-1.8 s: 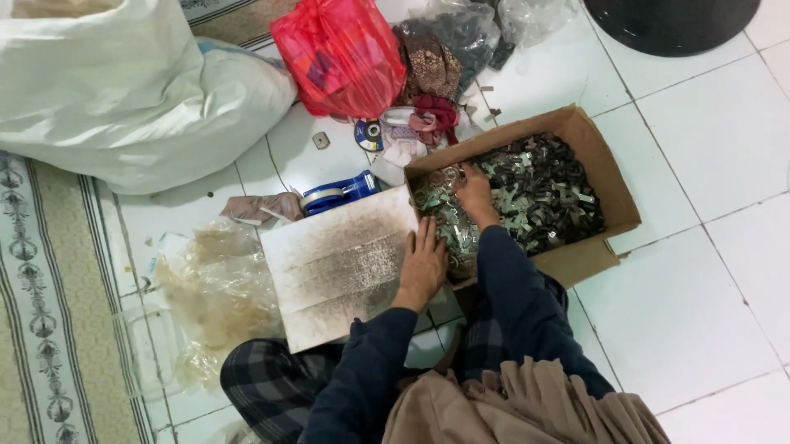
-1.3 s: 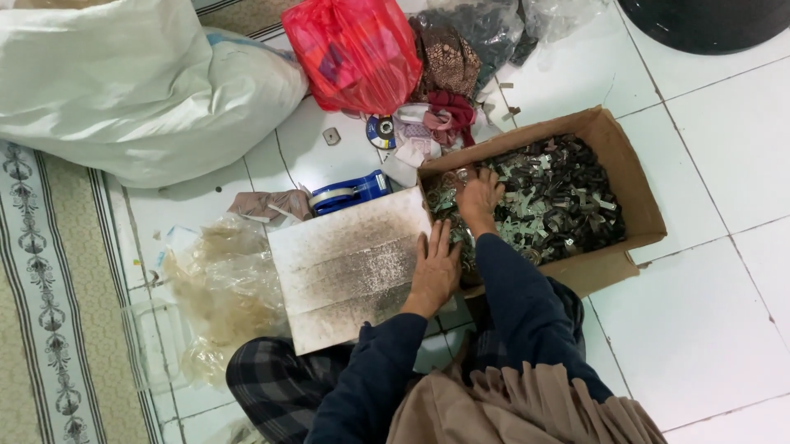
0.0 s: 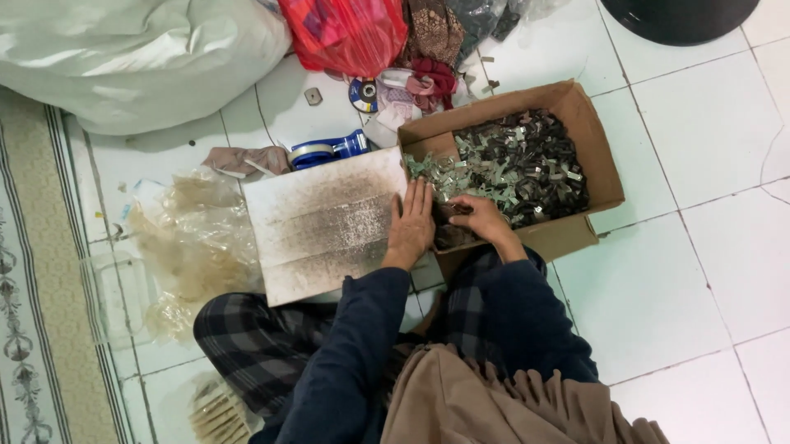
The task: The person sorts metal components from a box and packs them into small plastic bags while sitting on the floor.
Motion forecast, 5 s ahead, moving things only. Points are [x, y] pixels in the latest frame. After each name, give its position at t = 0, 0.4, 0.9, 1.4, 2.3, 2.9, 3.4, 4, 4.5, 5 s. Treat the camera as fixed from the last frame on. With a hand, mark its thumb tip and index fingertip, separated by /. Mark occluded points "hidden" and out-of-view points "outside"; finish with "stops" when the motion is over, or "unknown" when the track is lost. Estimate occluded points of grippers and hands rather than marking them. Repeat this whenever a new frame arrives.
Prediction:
round metal buckle: hidden hidden hidden [438, 209] [329, 178] stops
left hand: [427, 218]/[431, 186] [430, 221]/[432, 206] [432, 216]/[432, 209] [440, 210]/[440, 205] [336, 206]/[330, 185] [445, 215]/[446, 200] [434, 209]/[434, 207] [337, 210]/[336, 201] [340, 226]/[330, 204] [444, 224]/[447, 218]
right hand: [448, 222]/[447, 202] [458, 213]/[459, 200] [452, 214]/[451, 208] [441, 208]/[446, 203] [344, 174]/[350, 169] [446, 195]/[446, 181] [448, 192]/[451, 185] [356, 199]/[360, 191] [338, 198]/[345, 189] [458, 186]/[461, 184]

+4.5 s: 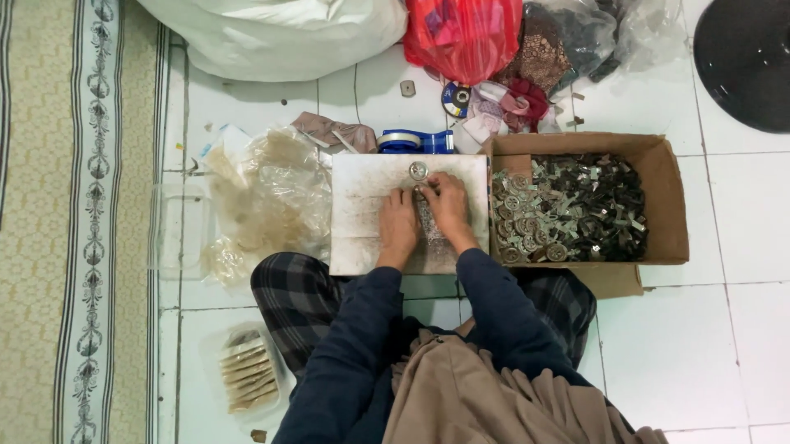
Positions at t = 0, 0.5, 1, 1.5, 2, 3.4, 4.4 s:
round metal buckle: hidden hidden hidden [474, 209] [417, 209] stops
left hand: [412, 215]/[409, 192] [509, 238]/[513, 233] [508, 240]/[511, 219] [471, 207]/[473, 200] [415, 214]/[410, 203] [503, 232]/[499, 227] [420, 229]/[414, 225]
right hand: [420, 188]/[429, 181] [527, 206]/[530, 204] [513, 217]/[513, 209] [473, 209]/[477, 198] [418, 207]/[425, 200] [524, 241]/[516, 224] [424, 226]/[427, 221]

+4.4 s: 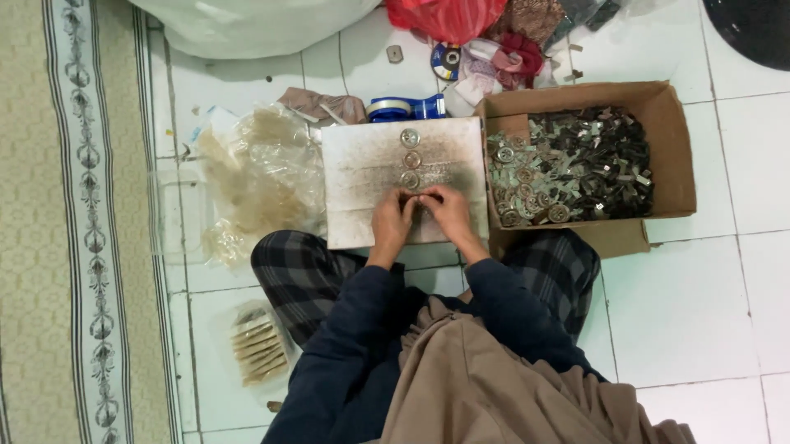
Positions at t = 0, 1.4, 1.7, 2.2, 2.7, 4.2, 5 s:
round metal buckle: hidden hidden [519, 197] [516, 196] [510, 198] [412, 218] [412, 218]
left hand: [415, 199]/[409, 196] [507, 202]/[509, 193] [508, 199]/[514, 187] [506, 196]/[511, 193] [502, 186]/[504, 184] [470, 198]/[472, 191] [502, 201]/[503, 199]
right hand: [420, 197]/[422, 191] [526, 192]/[532, 185] [523, 197]/[525, 193] [521, 202]/[524, 185] [514, 207]/[519, 186] [484, 187]/[488, 182] [531, 201]/[521, 191]

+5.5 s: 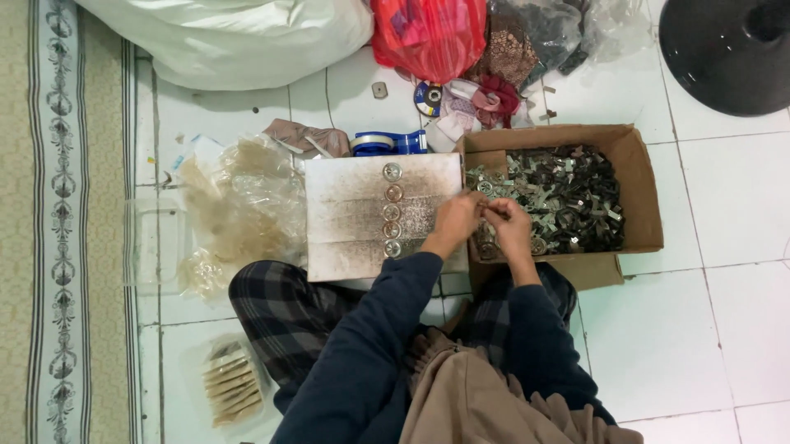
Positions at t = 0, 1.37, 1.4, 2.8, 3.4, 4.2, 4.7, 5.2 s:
round metal buckle: [483, 207] [413, 173] stops
round metal buckle: hidden hidden hidden [446, 195] [410, 193] stops
left hand: [479, 209]/[483, 201] [506, 216]/[513, 199] [512, 220]/[520, 204] [435, 209]/[440, 187] [401, 214]/[406, 195] [488, 242]/[484, 236] [492, 229]/[500, 214] [493, 222]/[494, 218]
right hand: [484, 207]/[487, 203] [527, 187]/[529, 186] [530, 191]/[530, 190] [452, 196]/[456, 187] [418, 189]/[423, 178] [500, 218]/[504, 208] [506, 224]/[507, 219] [491, 228]/[500, 213]

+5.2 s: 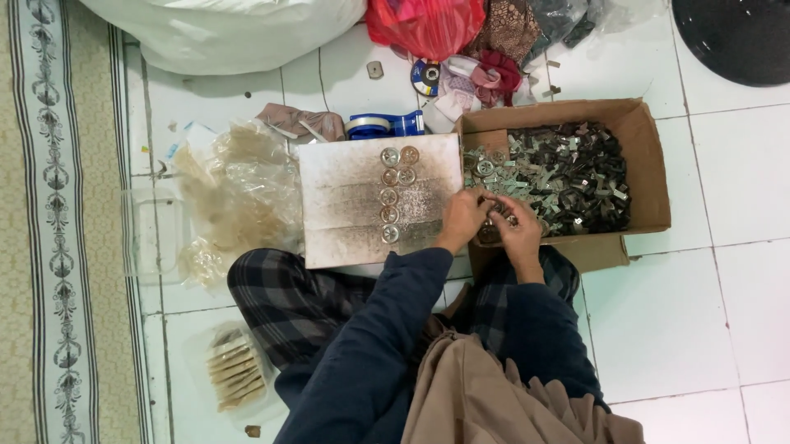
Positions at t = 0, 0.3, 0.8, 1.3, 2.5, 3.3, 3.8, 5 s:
round metal buckle: [490, 203] [490, 201] hidden hidden [407, 194] stops
left hand: [491, 204]/[492, 201] [491, 200]/[492, 196] [420, 201]/[421, 190] [394, 202]/[402, 184] [483, 198]/[483, 193] [418, 206]/[415, 203] [410, 209]/[402, 200] [495, 209]/[501, 204]
right hand: [489, 211]/[498, 195] [492, 211]/[499, 191] [469, 204]/[485, 187] [400, 205]/[401, 196] [495, 197]/[496, 192] [426, 207]/[431, 200] [418, 205]/[423, 197] [501, 208]/[503, 206]

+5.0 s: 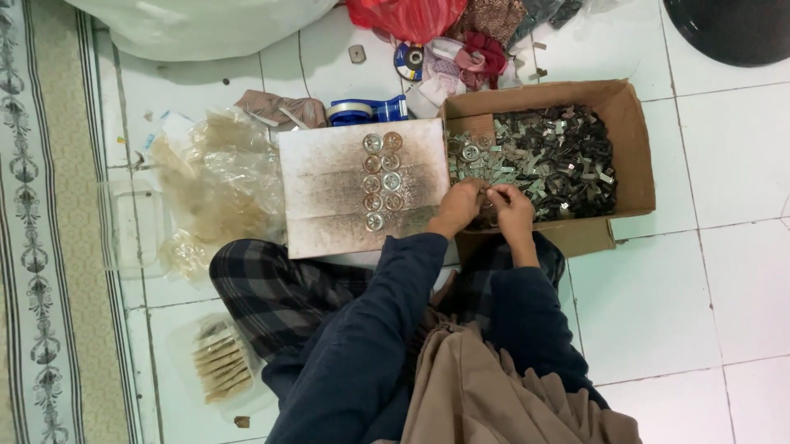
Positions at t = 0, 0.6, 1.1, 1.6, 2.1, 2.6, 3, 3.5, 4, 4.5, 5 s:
round metal buckle: [373, 143] [373, 143] [373, 143] [373, 143] [373, 143] [373, 143] [373, 143] [373, 143] [369, 142] [334, 174] hidden
round metal buckle: [485, 197] [411, 219] [389, 219] stops
small clear plastic bag: hidden hidden hidden hidden [220, 235] [203, 245] [272, 246] [292, 239] [311, 217] [330, 196] [241, 214]
left hand: [481, 194]/[487, 188] [403, 223]/[405, 211] [385, 229]/[387, 220] [203, 237]/[206, 225] [221, 238]/[216, 230] [207, 249]/[213, 244] [249, 249]/[254, 242] [303, 262]/[312, 246] [293, 219]/[301, 197] [321, 187]/[326, 166] [215, 236]/[222, 181]
right hand: [486, 192]/[489, 190] [415, 219]/[416, 207] [391, 211]/[388, 209] [235, 238]/[226, 235] [221, 240]/[217, 237] [194, 249]/[204, 233] [288, 235]/[275, 226] [357, 207]/[350, 199] [367, 145]/[374, 135] [334, 175]/[338, 170] [389, 146]/[398, 134]

